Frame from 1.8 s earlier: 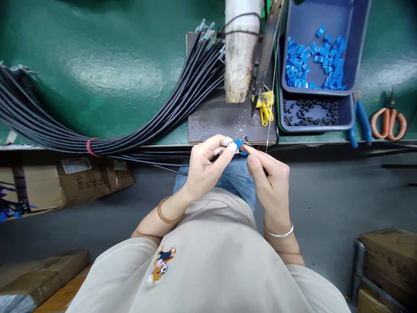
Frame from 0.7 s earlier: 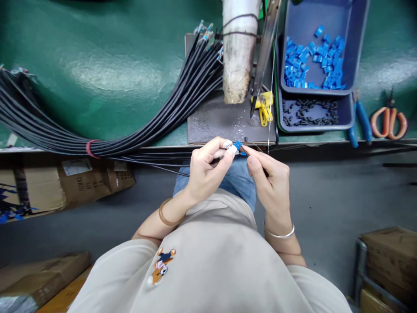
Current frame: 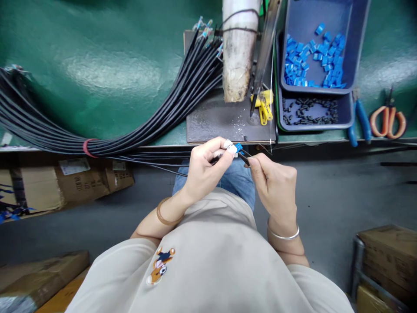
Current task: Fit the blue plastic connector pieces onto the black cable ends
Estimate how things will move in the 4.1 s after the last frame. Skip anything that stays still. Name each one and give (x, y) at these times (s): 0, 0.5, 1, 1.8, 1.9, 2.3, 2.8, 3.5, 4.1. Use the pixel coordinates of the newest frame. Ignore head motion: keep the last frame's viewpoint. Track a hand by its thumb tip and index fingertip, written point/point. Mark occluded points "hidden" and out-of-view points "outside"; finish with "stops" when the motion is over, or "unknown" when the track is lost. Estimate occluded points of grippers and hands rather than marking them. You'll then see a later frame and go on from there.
black thread snips: (248, 159) (248, 159) (263, 155) (251, 157) stops
right hand: (249, 161)/(251, 174) (248, 160)/(250, 172) (261, 160)/(250, 145) (249, 162)/(245, 140) (248, 162)/(244, 141) stops

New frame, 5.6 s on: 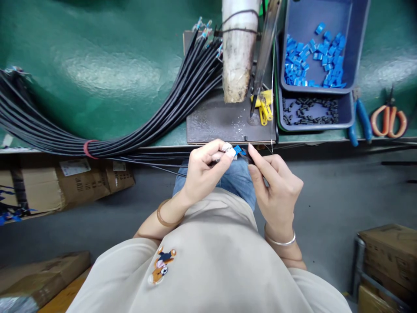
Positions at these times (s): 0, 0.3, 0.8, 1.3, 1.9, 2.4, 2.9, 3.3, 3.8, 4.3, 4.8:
black thread snips: (253, 163) (253, 163) (251, 162) (268, 156) (261, 156) (262, 156) (260, 158) (263, 157) (264, 160) (264, 161) (273, 161)
left hand: (234, 151)/(230, 161) (236, 151)/(231, 161) (234, 149)/(232, 159) (235, 148)/(231, 158) (240, 154)/(235, 161) (242, 158)/(237, 164) (240, 152)/(229, 163) (243, 154)/(237, 164) (246, 161)/(239, 167) (240, 149)/(233, 160) (242, 162)/(237, 167)
right hand: (250, 167)/(249, 146) (249, 167)/(247, 148) (249, 164)/(242, 149) (264, 159)/(260, 143) (243, 155)/(241, 155) (244, 157)/(243, 158) (245, 155)/(243, 161) (245, 157)/(243, 160) (245, 161)/(247, 165) (255, 162)/(257, 142) (264, 163)/(266, 144)

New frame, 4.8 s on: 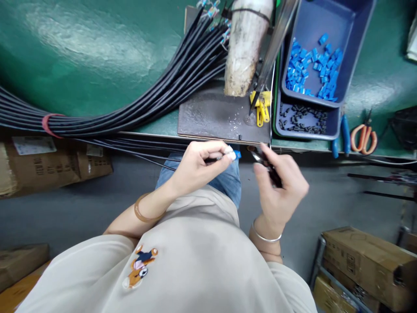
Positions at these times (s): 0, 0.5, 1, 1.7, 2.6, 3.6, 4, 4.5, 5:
black cable with blue connector: (214, 159) (224, 166) stops
black thread snips: (265, 163) (363, 120) (353, 106) stops
black cable with exposed wire ends: hidden hidden (215, 138) (216, 169) (220, 147) (216, 145) (217, 147) (220, 154) (222, 150)
small black plastic clip: (240, 137) (240, 137) (240, 136) (241, 133) (244, 138) (240, 145) (240, 148) (244, 155) (247, 149)
thin silver solder wire: (271, 120) (271, 120) (279, 117) (294, 114) (266, 105) (261, 109) (263, 113) (267, 114) (269, 115)
left hand: (234, 161)/(229, 166) (229, 144)/(214, 155) (238, 140)/(234, 141) (231, 188)/(232, 193) (242, 144)/(233, 147) (242, 147)/(231, 157) (242, 149)/(232, 156) (241, 162)/(233, 166) (242, 153)/(240, 154)
right hand: (257, 165)/(261, 146) (370, 110)/(383, 108) (278, 156)/(272, 149) (245, 134)/(245, 137) (246, 139)/(242, 139) (242, 145)/(239, 142) (242, 147)/(239, 147) (242, 155)/(242, 158) (252, 152)/(250, 151)

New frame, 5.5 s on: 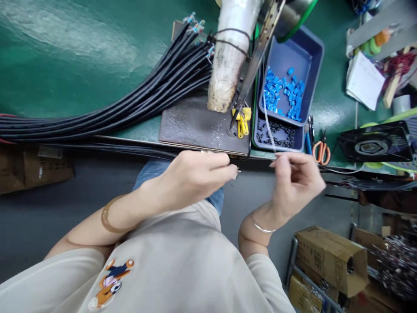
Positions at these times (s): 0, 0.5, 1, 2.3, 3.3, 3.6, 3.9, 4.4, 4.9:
black cable with exposed wire ends: (218, 170) (190, 149) (197, 151) (205, 156) (204, 159) (201, 163) (210, 189) (189, 149) (197, 152)
thin silver solder wire: (268, 129) (278, 101) (280, 92) (239, 128) (239, 128) (240, 128) (281, 137) (280, 107) (280, 83)
left hand: (228, 173)/(232, 178) (212, 144)/(208, 143) (223, 152)/(218, 154) (225, 154)/(221, 157) (222, 159)/(219, 159) (219, 166)/(220, 158) (222, 200)/(217, 210) (211, 149)/(210, 149) (223, 157)/(217, 160)
right hand: (280, 154)/(273, 158) (282, 135)/(283, 136) (279, 130)/(277, 131) (232, 149)/(231, 146) (229, 152)/(227, 150) (235, 158)/(235, 148) (281, 160)/(286, 144) (279, 97)/(282, 96) (278, 101)/(281, 98)

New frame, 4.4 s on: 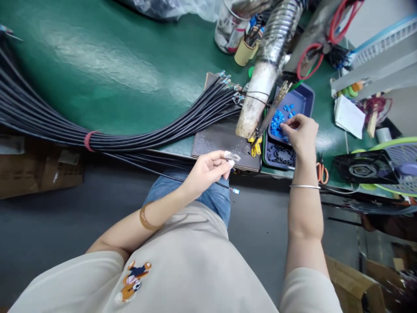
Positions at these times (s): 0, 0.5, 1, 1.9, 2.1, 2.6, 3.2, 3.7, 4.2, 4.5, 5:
black cable with exposed wire ends: (218, 163) (226, 165) (226, 163) (232, 161) (231, 160) (233, 157) (233, 152) (234, 150) (234, 151) (233, 153) (233, 154)
blue plastic connector piece: hidden hidden (290, 124) (254, 162) (252, 162) (252, 155) (253, 150) (253, 149) (255, 147) (251, 151) (252, 150)
thin silver solder wire: (287, 135) (285, 118) (284, 104) hidden hidden hidden hidden hidden hidden hidden hidden
left hand: (237, 164)/(234, 164) (246, 170)/(241, 172) (246, 165)/(240, 165) (250, 163)/(243, 164) (248, 161)/(243, 163) (246, 158)/(243, 161) (245, 153)/(245, 155) (247, 151)/(248, 152) (246, 150)/(247, 153) (246, 152)/(246, 156) (245, 154)/(244, 156)
right hand: (283, 126)/(285, 126) (283, 129)/(285, 127) (293, 125)/(296, 125) (253, 169)/(257, 170) (254, 168)/(257, 170) (252, 166)/(255, 168) (253, 163)/(255, 167) (253, 160)/(255, 163) stops

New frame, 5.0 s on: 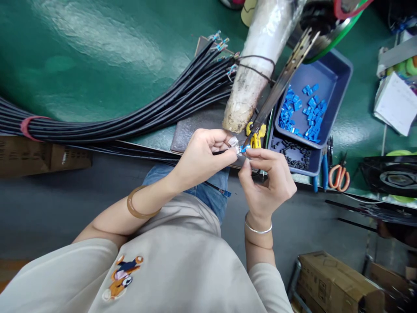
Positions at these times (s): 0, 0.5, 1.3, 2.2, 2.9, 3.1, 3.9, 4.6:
black cable with exposed wire ends: (220, 152) (220, 152) (222, 154) (220, 153) (217, 173) (209, 175) (211, 171) (214, 166)
blue plastic connector piece: (245, 150) (247, 148) (245, 152) (243, 153) (248, 173) (242, 170) (241, 168) (242, 162)
left hand: (236, 153)/(234, 156) (237, 153)/(237, 156) (238, 156)/(237, 158) (236, 153)/(233, 158) (235, 179)/(234, 182) (229, 179)/(229, 179) (231, 175)/(226, 181) (232, 169)/(227, 173)
right hand: (246, 162)/(246, 167) (245, 161)/(244, 164) (246, 161)/(246, 165) (242, 163)/(241, 167) (252, 171)/(257, 174) (248, 170)/(250, 173) (250, 180)/(252, 168) (241, 177)/(236, 167)

